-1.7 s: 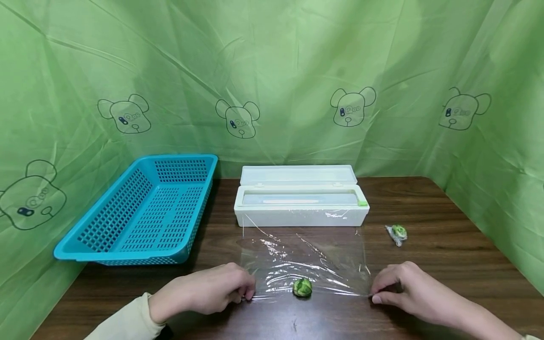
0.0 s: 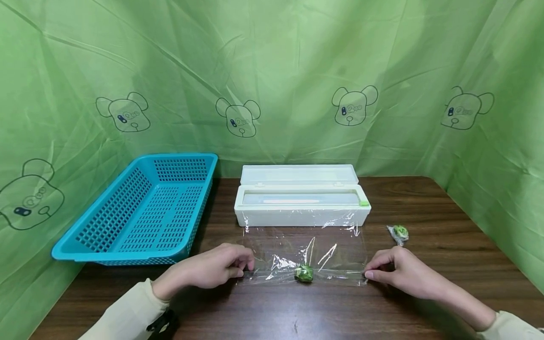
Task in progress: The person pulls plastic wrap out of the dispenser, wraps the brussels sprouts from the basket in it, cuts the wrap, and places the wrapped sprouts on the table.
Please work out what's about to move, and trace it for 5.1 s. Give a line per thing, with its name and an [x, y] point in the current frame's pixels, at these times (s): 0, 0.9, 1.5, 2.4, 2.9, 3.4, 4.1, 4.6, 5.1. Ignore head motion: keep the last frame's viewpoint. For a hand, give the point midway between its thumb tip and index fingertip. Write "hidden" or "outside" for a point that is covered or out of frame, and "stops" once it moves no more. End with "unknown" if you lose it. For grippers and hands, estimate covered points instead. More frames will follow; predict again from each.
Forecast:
brussels sprout: [303, 274] [303, 274] [305, 274] [304, 271] [303, 266] [304, 262] [301, 257] [303, 254] [301, 250]
clear plastic wrap sheet: [304, 255] [303, 254] [303, 253] [304, 251] [303, 248] [304, 245] [302, 242] stops
left hand: [244, 274] [250, 256] [300, 281] [300, 271] [302, 270] [301, 266] [300, 263] [298, 258] [298, 251]
right hand: [366, 278] [351, 280] [309, 279] [306, 274] [305, 267] [305, 265] [303, 259] [306, 256] [303, 252]

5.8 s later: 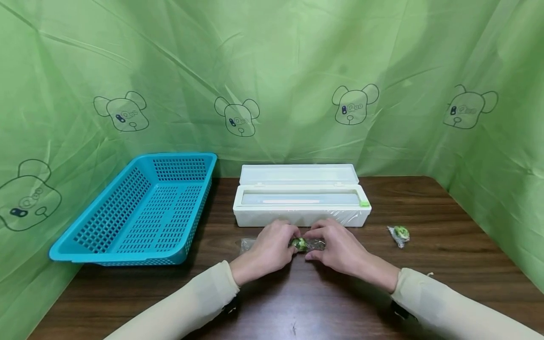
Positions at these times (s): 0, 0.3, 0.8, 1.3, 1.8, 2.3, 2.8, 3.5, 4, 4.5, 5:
clear plastic wrap sheet: [303, 238] [303, 236] [302, 236] [301, 236] [299, 235] [302, 236] [311, 239] [315, 234] stops
left hand: [296, 247] [296, 244] [295, 245] [293, 239] [293, 240] [294, 241] [292, 238] [318, 222] [346, 206] [359, 201] [365, 205]
right hand: [303, 250] [304, 247] [304, 240] [302, 240] [302, 242] [308, 238] [336, 231] [367, 206] [364, 205] [361, 203] [358, 206]

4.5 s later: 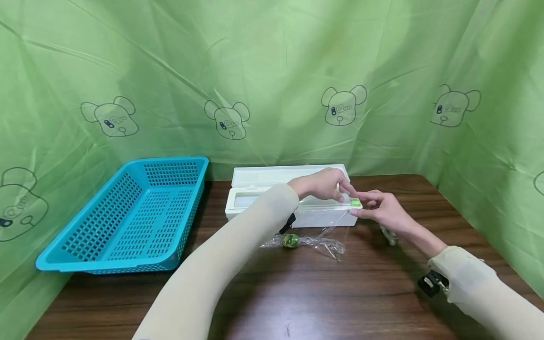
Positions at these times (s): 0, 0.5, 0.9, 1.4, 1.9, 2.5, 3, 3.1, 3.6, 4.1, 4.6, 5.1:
green slide cutter: [355, 202] [357, 202] [356, 203] [355, 203] [352, 204] [345, 203] [324, 205] [319, 205] [299, 205] [287, 206] [266, 206] [247, 206]
left hand: [350, 200] [356, 204] [356, 203] [357, 204] [355, 205] [345, 205] [325, 205] [321, 205] [300, 207] [287, 207] [265, 207] [245, 208]

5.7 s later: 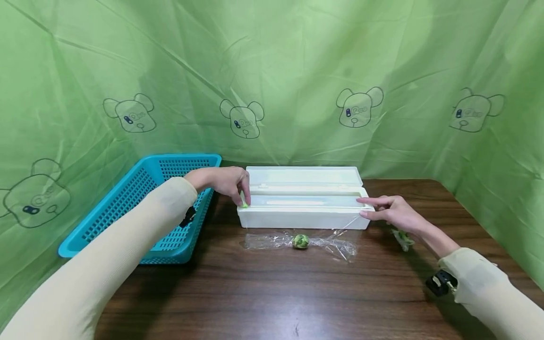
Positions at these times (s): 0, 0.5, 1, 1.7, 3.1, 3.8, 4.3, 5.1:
clear plastic wrap sheet: [302, 238] [302, 238] [302, 238] [303, 237] [302, 241] [301, 247] stops
left hand: [243, 205] [250, 198] [250, 206] [249, 212] [248, 222] [248, 226] stops
right hand: [362, 207] [361, 206] [362, 207] [361, 211] [365, 226] [357, 237] [358, 250] [352, 258]

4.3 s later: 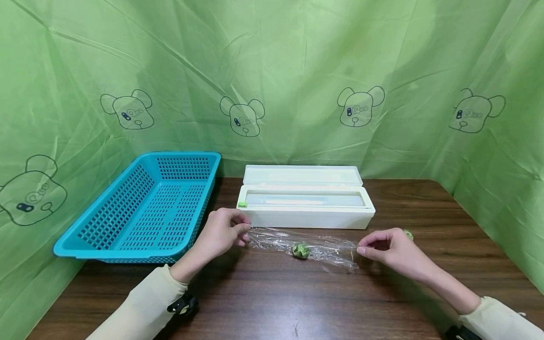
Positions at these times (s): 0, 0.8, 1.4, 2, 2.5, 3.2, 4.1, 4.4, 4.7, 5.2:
clear plastic wrap sheet: [302, 248] [302, 250] [304, 251] [308, 254] [302, 252] [298, 255] [298, 259] [299, 260] [300, 264] [306, 274]
left hand: [247, 228] [250, 227] [253, 236] [288, 242] [292, 250] [288, 257] [286, 256] [286, 256] [285, 256] [294, 257]
right hand: [359, 251] [353, 259] [350, 272] [320, 253] [308, 255] [307, 259] [306, 269] [306, 272] [305, 274] [308, 276]

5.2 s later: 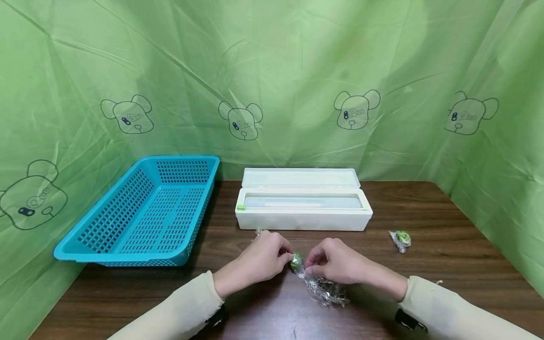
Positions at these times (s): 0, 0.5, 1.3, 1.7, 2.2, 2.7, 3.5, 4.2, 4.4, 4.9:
brussels sprout: [296, 262] [296, 263] [299, 268] stops
clear plastic wrap sheet: [304, 275] [307, 280] [304, 284] [302, 262] [296, 253] [291, 255] [286, 250] [284, 248] [286, 247] [294, 246]
left hand: [292, 259] [296, 261] [300, 265] [299, 268] [297, 272] [287, 268] [300, 278] [300, 279] [302, 278] [300, 270]
right hand: [306, 277] [316, 288] [310, 299] [307, 269] [299, 256] [294, 256] [290, 254] [287, 253] [288, 247] [292, 242]

